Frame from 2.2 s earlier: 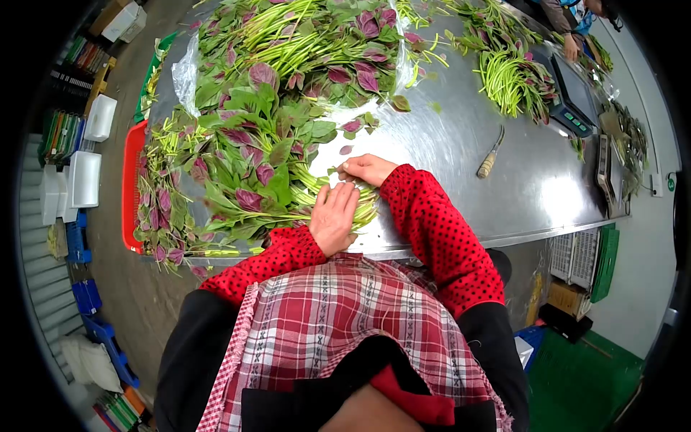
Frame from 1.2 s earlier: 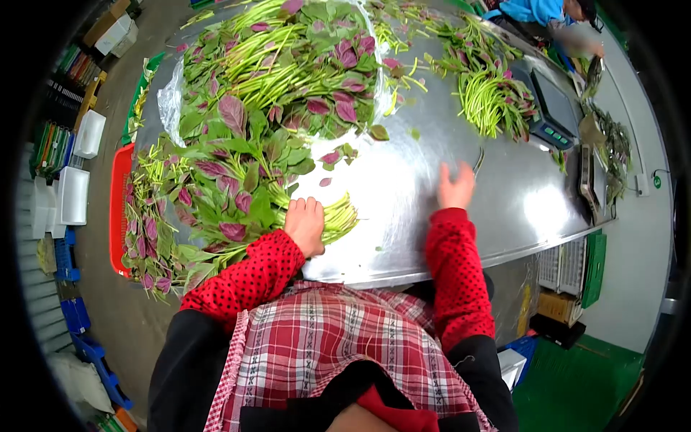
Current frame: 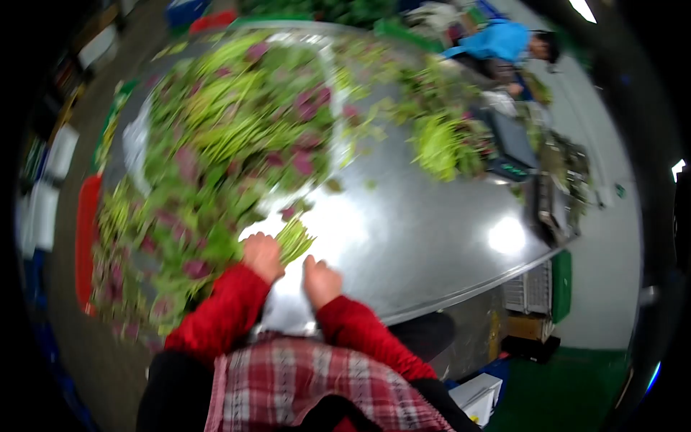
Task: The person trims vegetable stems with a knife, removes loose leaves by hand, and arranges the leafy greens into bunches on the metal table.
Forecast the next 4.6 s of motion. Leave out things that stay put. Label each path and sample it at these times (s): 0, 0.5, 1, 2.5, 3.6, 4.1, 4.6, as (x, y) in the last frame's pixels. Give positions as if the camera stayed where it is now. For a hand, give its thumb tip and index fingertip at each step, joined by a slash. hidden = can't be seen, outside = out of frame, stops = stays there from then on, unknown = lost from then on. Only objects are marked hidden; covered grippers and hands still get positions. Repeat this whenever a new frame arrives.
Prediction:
bunch of green and purple amaranth: (221, 246) (226, 238) (225, 238) (218, 241) (270, 286) (267, 291) (257, 290)
curved knife with wooden handle: hidden hidden hidden (303, 271) (314, 255) (339, 251) (310, 254)
left hand: (276, 265)/(268, 251) (274, 260)/(269, 248) (275, 261)/(271, 252) (276, 264)/(266, 246) (279, 284)/(294, 258) (277, 280)/(285, 257) (269, 276)/(273, 252)
right hand: (310, 269)/(312, 267) (303, 260)/(304, 254) (307, 269)/(307, 260) (286, 267)/(282, 263) (313, 266)/(317, 254) (315, 251)/(311, 252) (287, 255)/(283, 265)

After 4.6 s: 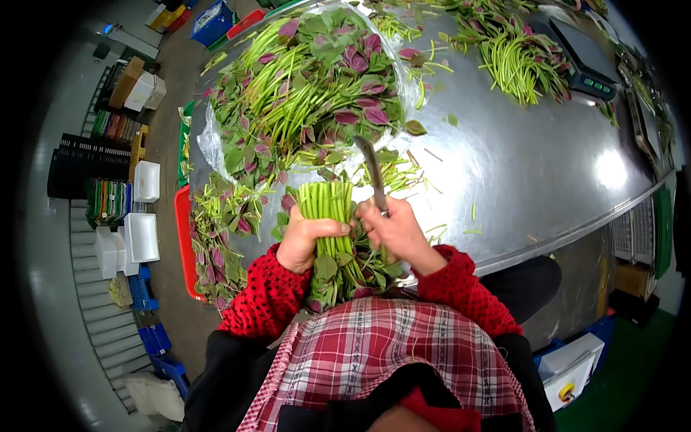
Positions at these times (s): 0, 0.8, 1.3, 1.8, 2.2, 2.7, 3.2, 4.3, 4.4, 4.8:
bunch of green and purple amaranth: (333, 243) (329, 245) (338, 236) (446, 165) (223, 245) (424, 212) (188, 245) (279, 244) (298, 238) (277, 243)
curved knife with wooden handle: (380, 197) (348, 178) (423, 174) (542, 194) stops
left hand: (342, 227)/(346, 203) (335, 228)/(336, 194) (318, 221)/(320, 188) (388, 111)/(394, 111) (177, 227)/(176, 225) (348, 169)/(358, 167) (159, 235)/(155, 227) (274, 234)/(272, 195) (294, 236)/(294, 191) (267, 241)/(262, 202)
right hand: (362, 203)/(362, 215) (339, 213)/(342, 208) (412, 178)/(408, 168) (507, 203)/(525, 188) (340, 251)/(337, 222) (408, 284)/(404, 267) (397, 157)/(405, 134) (319, 236)/(312, 161) (316, 234)/(307, 173) (382, 152)/(379, 164)

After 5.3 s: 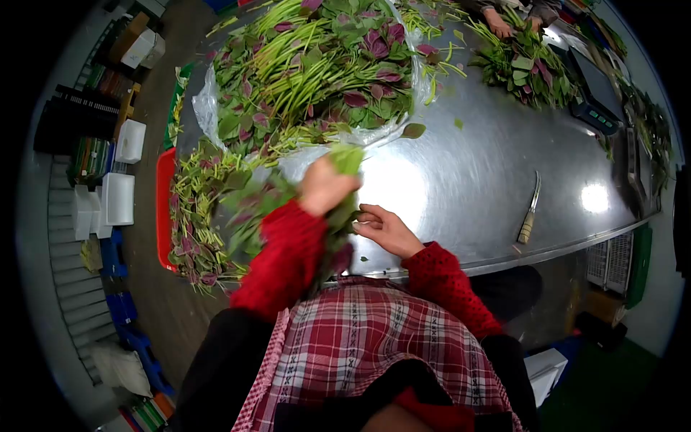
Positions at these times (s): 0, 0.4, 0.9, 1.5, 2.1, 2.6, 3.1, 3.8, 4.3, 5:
bunch of green and purple amaranth: (302, 211) (342, 220) (331, 221) (340, 225) (340, 216) (343, 215) (343, 219) (342, 256) (328, 257) (329, 260)
small green sprig with thin stem: hidden hidden hidden hidden hidden hidden hidden (473, 202) (491, 185) (491, 185)
left hand: (352, 180)/(337, 168) (395, 160)/(381, 167) (332, 200)/(305, 205) (335, 238)/(339, 236) (335, 242)/(338, 236) (337, 231)/(343, 225) (340, 232)/(344, 216) (314, 298)/(326, 274) (317, 304)/(326, 272) (312, 306)/(319, 280)
right hand: (355, 228)/(357, 211) (360, 221)/(359, 221) (358, 223)/(354, 223) (346, 234)/(341, 225) (353, 236)/(348, 231) (358, 230)/(353, 225) (357, 229)/(350, 227) (460, 185)/(451, 184) (372, 255)/(376, 253) (391, 256)/(395, 247)

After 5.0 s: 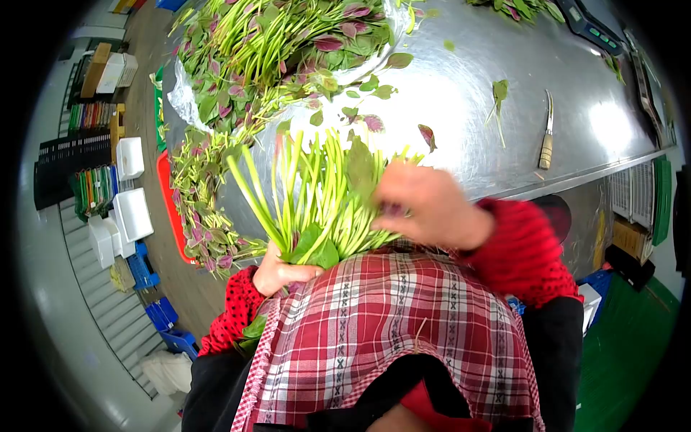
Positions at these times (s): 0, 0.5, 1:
loose olive-green leaf: (362, 167) (412, 74) (414, 72)
right hand: (392, 198)/(394, 187) (380, 163)/(381, 143) (410, 120)/(407, 124)

